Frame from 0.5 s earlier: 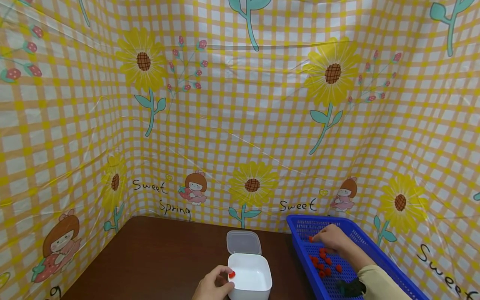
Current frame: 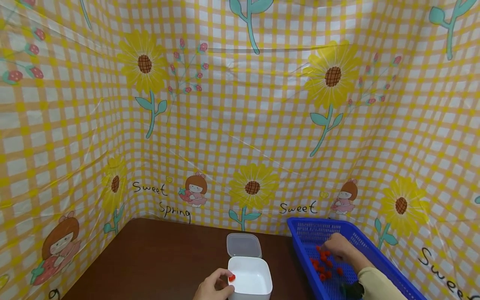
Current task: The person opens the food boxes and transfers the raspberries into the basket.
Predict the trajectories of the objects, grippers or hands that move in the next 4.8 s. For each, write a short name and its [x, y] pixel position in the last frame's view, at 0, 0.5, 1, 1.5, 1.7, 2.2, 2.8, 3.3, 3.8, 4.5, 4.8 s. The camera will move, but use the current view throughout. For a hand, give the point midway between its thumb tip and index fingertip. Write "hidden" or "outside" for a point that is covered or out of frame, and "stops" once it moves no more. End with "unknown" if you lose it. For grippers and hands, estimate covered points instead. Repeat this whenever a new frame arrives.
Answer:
right hand: [337, 246] [333, 244] [311, 235] [289, 238] [281, 242] [266, 254] [255, 262] [248, 269] [245, 271] [245, 277] [246, 277]

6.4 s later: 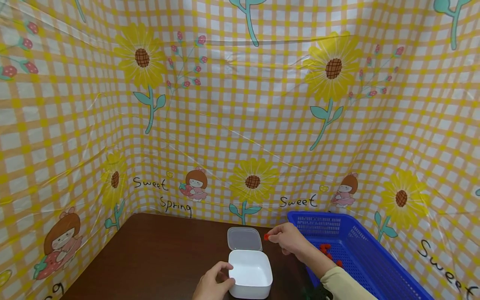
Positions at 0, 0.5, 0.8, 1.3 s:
red raspberry: [266, 237] [296, 229] [306, 232] [321, 242]
right hand: [280, 236] [309, 227] [319, 231] [334, 240]

